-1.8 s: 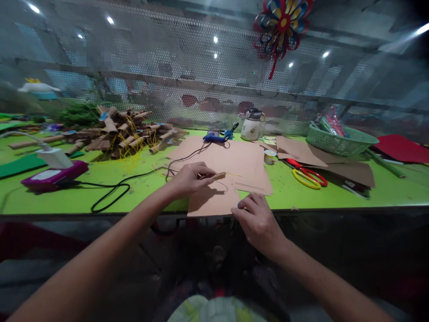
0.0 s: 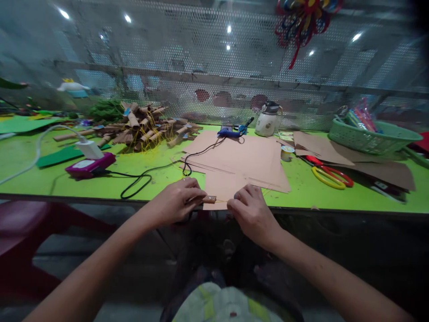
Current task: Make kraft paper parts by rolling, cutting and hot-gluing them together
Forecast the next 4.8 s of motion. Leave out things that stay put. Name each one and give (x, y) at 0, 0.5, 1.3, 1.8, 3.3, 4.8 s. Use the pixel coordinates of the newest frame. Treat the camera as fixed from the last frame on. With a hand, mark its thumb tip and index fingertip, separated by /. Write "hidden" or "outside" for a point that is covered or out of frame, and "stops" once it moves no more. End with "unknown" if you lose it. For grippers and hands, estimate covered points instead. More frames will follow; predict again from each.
right hand: (234, 206)/(233, 209) (234, 207)/(232, 212) (231, 205)/(233, 211) (222, 203)/(222, 208) (246, 196)/(247, 203) (226, 211)/(216, 201)

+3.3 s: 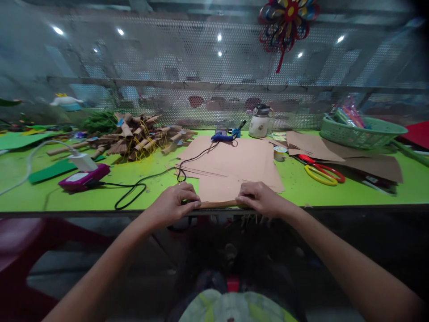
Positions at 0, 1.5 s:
right hand: (239, 198)/(241, 206) (219, 215)/(210, 206)

